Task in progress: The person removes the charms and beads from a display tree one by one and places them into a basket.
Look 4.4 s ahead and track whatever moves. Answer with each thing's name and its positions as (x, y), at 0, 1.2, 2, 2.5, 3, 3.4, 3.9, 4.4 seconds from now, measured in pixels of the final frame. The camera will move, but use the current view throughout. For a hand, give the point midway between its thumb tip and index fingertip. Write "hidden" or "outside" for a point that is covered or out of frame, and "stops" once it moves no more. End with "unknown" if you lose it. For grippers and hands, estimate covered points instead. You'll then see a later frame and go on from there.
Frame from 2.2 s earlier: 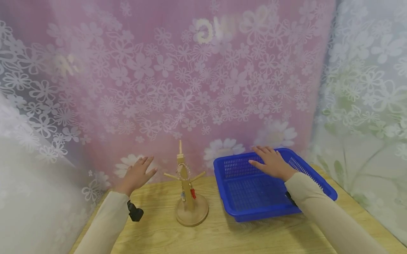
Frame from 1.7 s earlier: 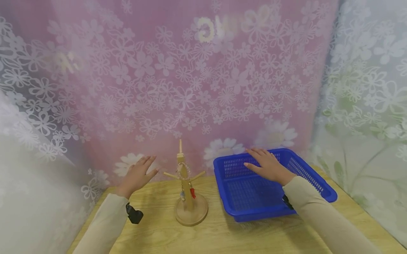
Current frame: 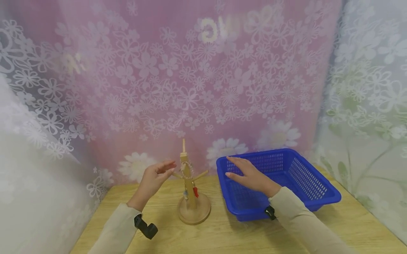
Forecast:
right hand: (231, 165) (214, 174) (204, 183) (204, 187) (201, 189) (200, 190) (199, 192) (200, 194)

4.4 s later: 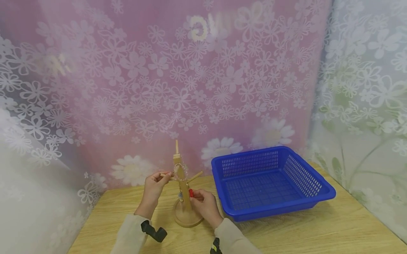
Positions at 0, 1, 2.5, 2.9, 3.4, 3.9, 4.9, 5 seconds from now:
red charm keychain: (191, 193) (193, 189) (206, 175) (209, 172) (218, 166) (228, 161) (239, 155) (239, 154)
right hand: (195, 196) (197, 193) (209, 179) (212, 176) (222, 171) (232, 166) (243, 160) (243, 158)

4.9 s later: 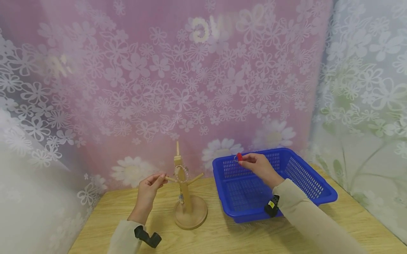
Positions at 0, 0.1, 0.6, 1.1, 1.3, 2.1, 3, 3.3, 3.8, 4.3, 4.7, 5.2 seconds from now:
red charm keychain: (240, 157) (240, 156) (241, 157) (243, 166) (245, 171) (250, 193) stops
right hand: (244, 161) (244, 160) (247, 160) (249, 169) (251, 173) (254, 177) (245, 168) (237, 166) (219, 168) (206, 170) (199, 171) (195, 172)

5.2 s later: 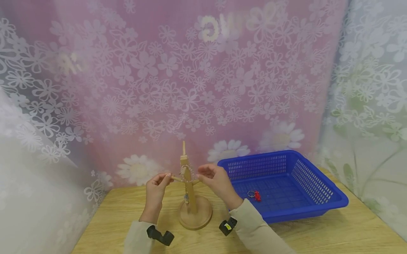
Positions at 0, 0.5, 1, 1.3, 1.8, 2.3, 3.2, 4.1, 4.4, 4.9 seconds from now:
pink bead bracelet: (187, 173) (187, 173) (187, 174) (187, 174) (186, 175) (186, 177) (187, 177) (200, 176) (210, 173) (228, 170)
right hand: (201, 173) (197, 174) (195, 175) (195, 175) (193, 171) (191, 170) (191, 169) (205, 169) (215, 166) (233, 162)

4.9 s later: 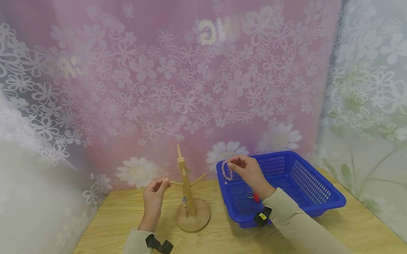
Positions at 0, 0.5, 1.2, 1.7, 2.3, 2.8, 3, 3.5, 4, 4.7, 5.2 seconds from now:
pink bead bracelet: (227, 171) (242, 166) (255, 165) (257, 167) (256, 180) (256, 184) (256, 186) (257, 188) (253, 203) stops
left hand: (173, 179) (174, 182) (174, 185) (177, 190) (175, 190) (171, 180) (170, 173) (170, 159) (174, 152) (178, 153) (174, 156)
right hand: (232, 163) (247, 157) (259, 157) (260, 160) (258, 173) (259, 177) (259, 179) (260, 181) (256, 177) (237, 176) (221, 186)

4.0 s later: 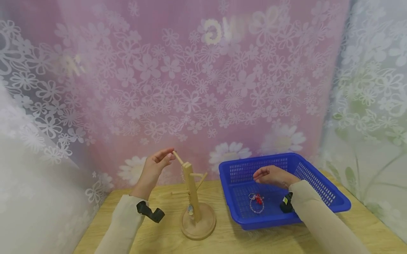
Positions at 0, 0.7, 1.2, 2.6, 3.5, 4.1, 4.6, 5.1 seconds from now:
light blue charm keychain: (191, 210) (191, 210) (191, 210) (191, 210) (196, 204) (196, 204) (199, 203) (203, 204)
left hand: (177, 152) (181, 154) (177, 156) (177, 161) stops
right hand: (259, 179) (240, 177) (224, 187) (207, 220) (203, 206) (201, 203) (203, 203) (205, 205)

